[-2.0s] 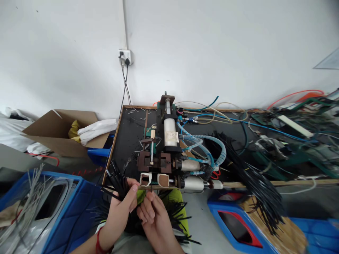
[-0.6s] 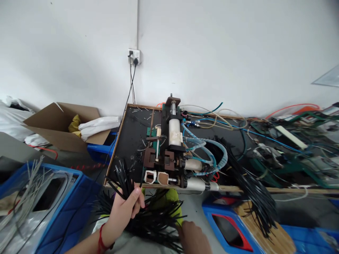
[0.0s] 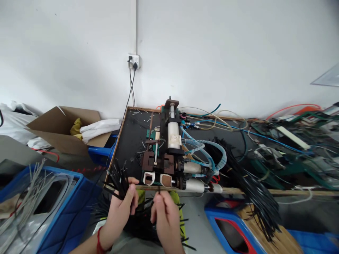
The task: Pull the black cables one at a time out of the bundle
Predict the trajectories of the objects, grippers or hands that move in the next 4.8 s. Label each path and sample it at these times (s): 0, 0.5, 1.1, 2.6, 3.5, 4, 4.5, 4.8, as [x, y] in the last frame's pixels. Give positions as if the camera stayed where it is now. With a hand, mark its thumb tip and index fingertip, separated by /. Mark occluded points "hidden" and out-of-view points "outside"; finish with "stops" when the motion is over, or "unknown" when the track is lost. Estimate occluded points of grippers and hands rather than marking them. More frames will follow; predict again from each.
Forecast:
bundle of black cables: [121, 187] [123, 184] [121, 180] [132, 193] [118, 177] [120, 179] stops
black cable: [159, 192] [159, 194] [155, 186] hidden hidden hidden hidden hidden
black cable: hidden hidden hidden [149, 188] [158, 193] [156, 187] stops
left hand: [137, 185]/[140, 188] [136, 179]/[138, 179] [136, 177]/[137, 182] [145, 193]/[144, 207] [132, 174]/[137, 181] [136, 176]/[137, 185] [132, 176]/[135, 181] [132, 178]/[131, 186]
right hand: [155, 195]/[150, 206] [160, 198]/[154, 215] [154, 188]/[153, 200] [159, 201]/[155, 200] [158, 200]/[154, 215] [157, 189]/[155, 200] [156, 186]/[155, 197] [155, 187]/[152, 197]

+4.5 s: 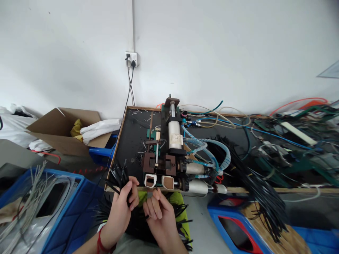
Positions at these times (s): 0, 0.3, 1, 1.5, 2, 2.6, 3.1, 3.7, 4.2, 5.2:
bundle of black cables: [121, 182] [121, 182] [125, 191] [137, 197] [126, 192] [124, 185] [131, 184] [130, 183] [124, 185] [136, 203]
black cable: [157, 187] [157, 187] [156, 200] hidden hidden hidden hidden hidden hidden hidden
black cable: hidden hidden hidden [151, 194] [146, 203] [157, 195] [158, 192] [157, 192] [156, 191] hidden
left hand: [133, 179]/[136, 183] [133, 181]/[132, 189] [139, 189]/[142, 203] [152, 200]/[152, 213] [142, 189]/[140, 197] [139, 181]/[139, 185] [147, 180]/[145, 182] [144, 182]/[145, 181] [138, 185]/[137, 188] [144, 208]/[145, 208]
right hand: [158, 188]/[157, 200] [157, 189]/[154, 199] [157, 211]/[153, 219] [153, 199]/[150, 201] [146, 209]/[141, 216] [158, 199]/[156, 207] [158, 195]/[158, 202] [157, 194]/[156, 200] [157, 194]/[153, 200] [149, 210]/[148, 211]

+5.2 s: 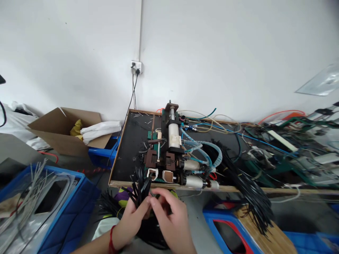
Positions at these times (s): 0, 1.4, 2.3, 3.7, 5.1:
bundle of black cables: [141, 193] [130, 177] [130, 173] [143, 192] [129, 174]
black cable: [152, 195] [156, 193] [159, 182] hidden hidden
black cable: hidden hidden hidden [162, 189] [160, 182]
left hand: [149, 196]/[149, 198] [146, 175]/[144, 178] [141, 173]/[141, 176] [155, 190]/[154, 195] [141, 174]/[139, 176]
right hand: [154, 197]/[152, 198] [161, 196]/[157, 213] [160, 185]/[157, 193] [159, 185]/[153, 192] [161, 182]/[159, 191]

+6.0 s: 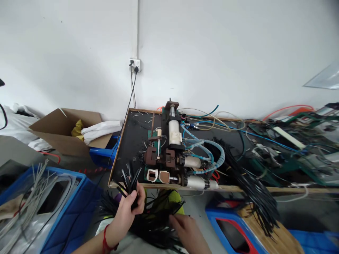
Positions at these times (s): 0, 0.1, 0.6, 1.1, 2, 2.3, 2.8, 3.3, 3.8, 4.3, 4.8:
bundle of black cables: [131, 186] [133, 187] [143, 199] [138, 195] [127, 180] [126, 177] [123, 179] [126, 191] [133, 201] [128, 185] [127, 179]
black cable: hidden hidden [157, 189] [163, 196] [161, 184] [160, 183] [158, 183] [176, 210] hidden hidden hidden
black cable: hidden hidden hidden hidden hidden hidden hidden hidden [161, 197] [149, 197] [161, 183]
left hand: [137, 187]/[142, 188] [138, 190]/[145, 192] [153, 203]/[150, 211] [151, 192]/[150, 202] [141, 175]/[142, 178] [137, 175]/[139, 176] [136, 176]/[134, 187] [140, 187]/[137, 192] [146, 195]/[147, 198] [144, 180]/[142, 189] [140, 176]/[139, 178]
right hand: [169, 214]/[172, 231] [178, 212]/[180, 226] [157, 194]/[153, 201] [163, 197]/[158, 202] [162, 186]/[161, 197] [160, 185]/[159, 196] [160, 185]/[157, 194] [176, 212]/[176, 229] [158, 195]/[151, 199] [153, 200]/[148, 214] [163, 184]/[161, 193]

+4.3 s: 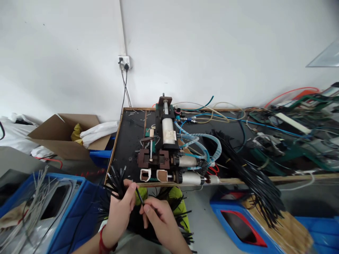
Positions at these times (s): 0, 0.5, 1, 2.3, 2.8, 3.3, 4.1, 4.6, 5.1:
bundle of black cables: [119, 187] [117, 181] [120, 180] [127, 198] [119, 190] [121, 189] [117, 177] stops
black cable: [140, 198] [153, 183] [151, 182] hidden hidden hidden hidden hidden hidden
black cable: hidden hidden hidden [144, 194] [162, 187] [140, 194] [152, 186] [153, 181] [152, 180]
left hand: [134, 181]/[134, 190] [131, 178]/[131, 179] [120, 180]/[129, 177] [141, 197]/[140, 195] [130, 183]/[136, 187] [138, 186]/[136, 188] [132, 173]/[133, 176] [134, 173]/[134, 180] [134, 174]/[133, 182]
right hand: [144, 201]/[141, 216] [155, 183]/[153, 193] [152, 182]/[151, 192] [141, 196]/[138, 203] [161, 188]/[155, 196] [140, 196]/[136, 201] [153, 189]/[152, 205] [155, 180]/[155, 191] [152, 180]/[152, 191]

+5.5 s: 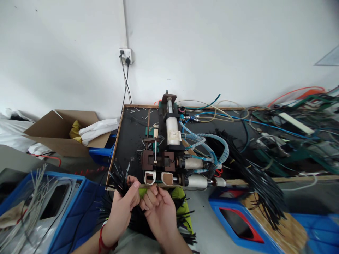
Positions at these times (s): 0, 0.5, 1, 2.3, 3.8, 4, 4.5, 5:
black cable: [157, 183] [157, 185] [157, 185] [155, 193] hidden hidden hidden hidden
black cable: hidden hidden hidden hidden [144, 197] [143, 198] [160, 188] [160, 187]
left hand: [139, 178]/[138, 186] [138, 180]/[138, 187] [139, 180]/[138, 187] [136, 185]/[136, 191] [141, 176]/[138, 186] [140, 174]/[139, 189] [135, 177]/[136, 174] [131, 178]/[133, 179]
right hand: [159, 185]/[157, 195] [157, 187]/[157, 198] [157, 187]/[157, 197] [153, 200]/[147, 208] [149, 205]/[147, 226] [150, 207]/[147, 224] [163, 190]/[162, 205] [163, 189]/[162, 204]

